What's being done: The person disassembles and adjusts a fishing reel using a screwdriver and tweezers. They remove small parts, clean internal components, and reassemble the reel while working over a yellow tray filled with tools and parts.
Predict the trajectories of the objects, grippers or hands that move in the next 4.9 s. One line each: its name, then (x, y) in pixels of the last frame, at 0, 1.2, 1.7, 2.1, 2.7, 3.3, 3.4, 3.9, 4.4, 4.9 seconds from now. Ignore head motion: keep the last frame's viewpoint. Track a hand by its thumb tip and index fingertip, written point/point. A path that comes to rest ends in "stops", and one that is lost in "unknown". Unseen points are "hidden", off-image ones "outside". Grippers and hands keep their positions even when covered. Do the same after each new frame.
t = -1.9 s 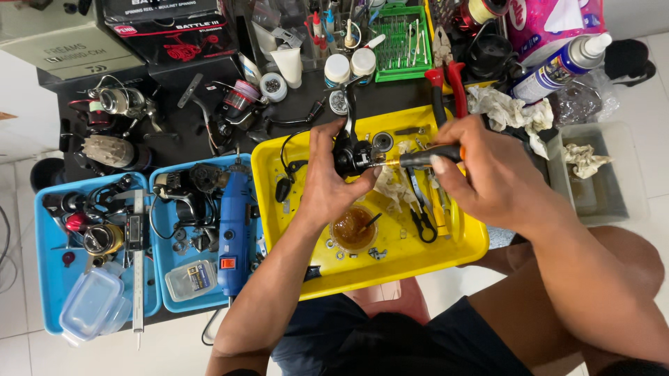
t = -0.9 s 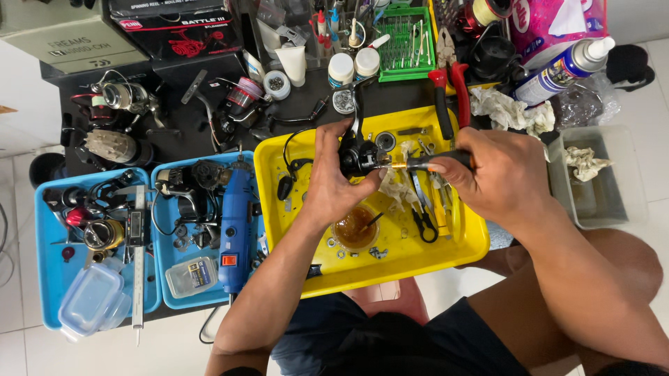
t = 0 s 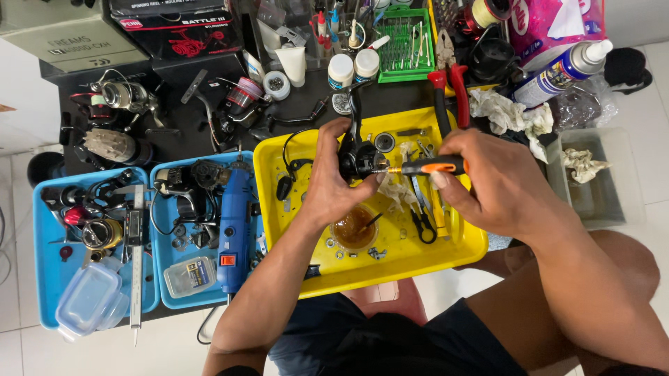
black fishing reel body: (359, 158) (355, 158) (354, 159) (354, 159) (355, 160) (353, 162) (352, 165) (362, 175) (370, 184) (375, 191)
black and orange screwdriver: (426, 166) (426, 162) (424, 165) (426, 163) (425, 169) (430, 175) (428, 185) (422, 201) (429, 205) (437, 213)
left hand: (376, 176)/(350, 125) (371, 175)/(345, 121) (370, 177)/(344, 125) (371, 176)/(343, 124) (372, 178)/(340, 123) (371, 178)/(336, 128) (371, 179)/(337, 133) (379, 192)/(347, 145) (383, 197)/(363, 159) (389, 201)/(370, 165)
right hand: (438, 175)/(448, 150) (438, 174)/(449, 148) (440, 163)/(454, 163) (439, 174)/(448, 148) (439, 165)/(456, 178) (430, 185)/(439, 170) (421, 199)/(422, 173) (431, 195)/(423, 187) (430, 202)/(429, 226) (423, 223)/(426, 215)

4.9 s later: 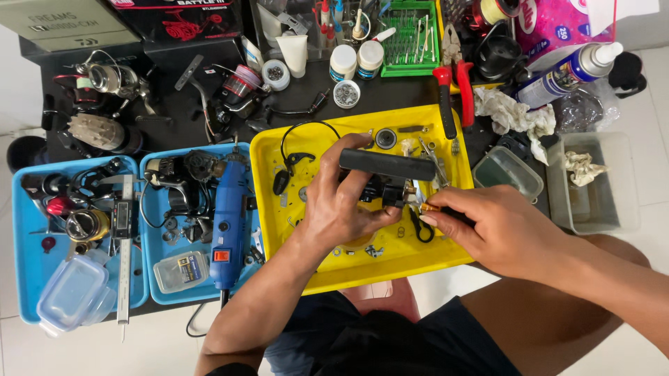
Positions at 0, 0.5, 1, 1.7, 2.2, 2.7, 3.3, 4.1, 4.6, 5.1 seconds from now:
black fishing reel body: (380, 187) (351, 154) (391, 160) (384, 173) (376, 176) (379, 174) (376, 169) (364, 160) stops
black and orange screwdriver: (443, 212) (489, 171) (472, 165) (485, 189) (474, 192) (475, 190) (471, 181) (433, 170) (424, 169) (420, 171)
left hand: (394, 199)/(376, 160) (368, 167)/(332, 123) (368, 146)/(431, 153) (392, 187)/(415, 136) (404, 194)/(372, 129) (402, 195)/(371, 126) (395, 192)/(370, 123) (382, 178)/(357, 115) (378, 179)/(354, 118) (374, 179)/(352, 118)
right hand: (429, 221)/(431, 214) (472, 177)/(460, 173) (459, 174)/(448, 157) (468, 204)/(480, 167) (477, 200)/(451, 184) (476, 197)/(445, 180) (472, 183)/(446, 179) (420, 175)/(426, 156) (422, 182)/(423, 164) (415, 171)/(423, 165)

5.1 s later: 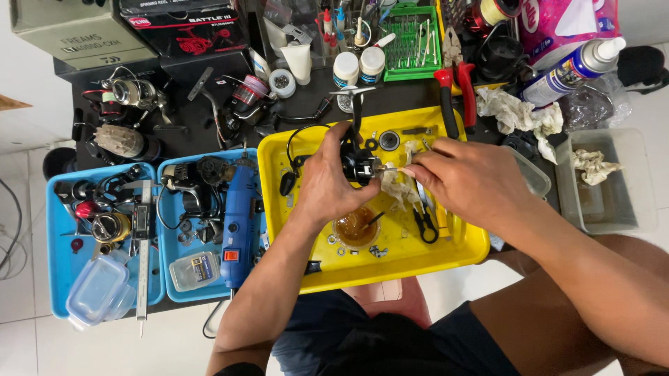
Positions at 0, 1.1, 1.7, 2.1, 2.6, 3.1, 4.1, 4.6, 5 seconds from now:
right hand: (410, 171)/(419, 166) (409, 172)/(419, 170) (415, 180)/(420, 179) (413, 186)/(412, 180) (412, 188)/(414, 173) (407, 180)/(415, 169) (406, 187)/(401, 179) (417, 181)/(409, 171) (421, 177)/(410, 171)

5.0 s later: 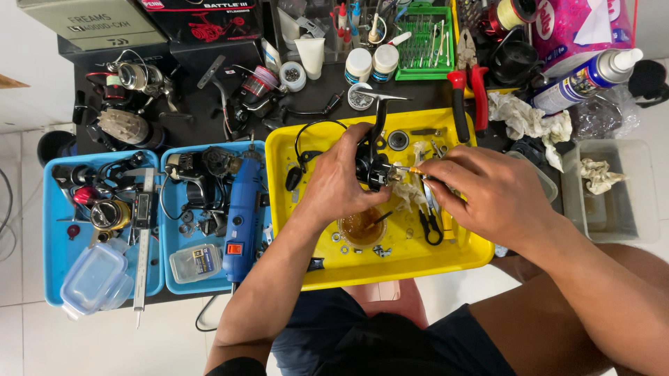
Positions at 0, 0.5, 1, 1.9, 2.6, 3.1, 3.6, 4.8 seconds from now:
black and orange screwdriver: (426, 173) (436, 180) (435, 176) (430, 179) (433, 179) (434, 175) (427, 175) (438, 184)
right hand: (433, 178)/(422, 171) (423, 199)/(438, 170) (426, 184)/(451, 175) (424, 180)/(431, 174) (431, 187)/(435, 178) (431, 184)/(437, 172) (427, 180)/(432, 175) (428, 192)/(434, 180)

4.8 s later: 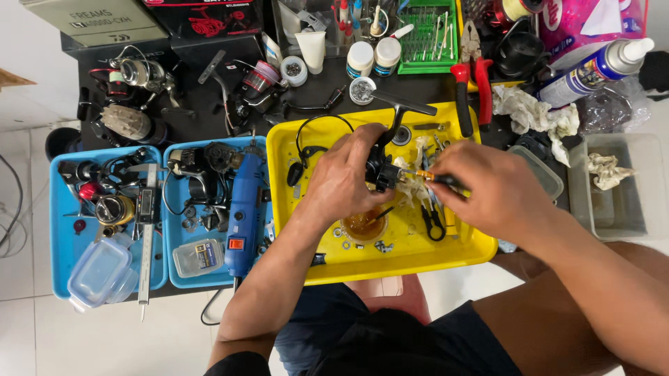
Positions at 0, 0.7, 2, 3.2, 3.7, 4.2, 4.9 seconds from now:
black fishing reel body: (382, 169) (380, 169) (384, 172) (377, 166) (378, 168) (380, 169) (369, 163)
black and orange screwdriver: (442, 180) (432, 174) (431, 186) (431, 197) (441, 187) stops
left hand: (390, 191)/(380, 130) (391, 186)/(383, 128) (397, 190)/(388, 136) (389, 189)/(374, 124) (391, 192)/(377, 126) (389, 191)/(378, 128) (386, 185)/(368, 121)
right hand: (431, 188)/(438, 176) (433, 180)/(436, 173) (418, 188)/(422, 188) (427, 199)/(415, 185) (433, 194)/(414, 188) (432, 199)/(411, 187) (430, 194)/(426, 180)

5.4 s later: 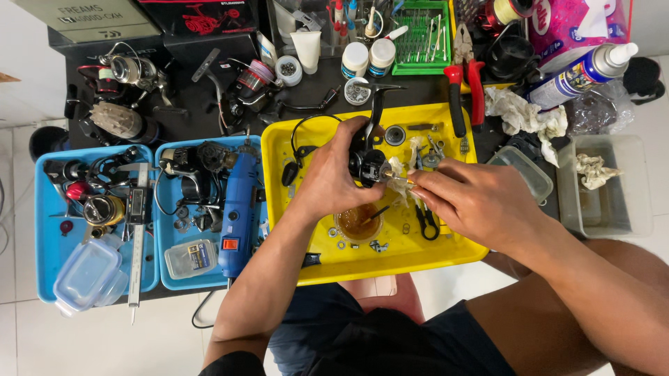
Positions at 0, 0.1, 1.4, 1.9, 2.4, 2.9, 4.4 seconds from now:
black fishing reel body: (367, 164) (368, 165) (355, 151) (359, 147) (355, 199) (337, 217) (313, 163)
black and orange screwdriver: (420, 187) (420, 187) (435, 188) (432, 210) (449, 230) stops
crumpled stained white tissue: (398, 182) (398, 182) (398, 182) (398, 182) (398, 182) (394, 176) (430, 167)
left hand: (381, 185)/(367, 122) (381, 186)/(367, 123) (372, 175)/(357, 110) (341, 144)/(379, 105) (327, 190)/(377, 154) (311, 211)/(346, 176) (301, 163)/(321, 124)
right hand: (418, 191)/(414, 177) (417, 190)/(414, 177) (437, 194)/(429, 183) (429, 216)/(431, 197) (447, 181)/(449, 162) (401, 192)/(396, 177) (437, 174)/(436, 154)

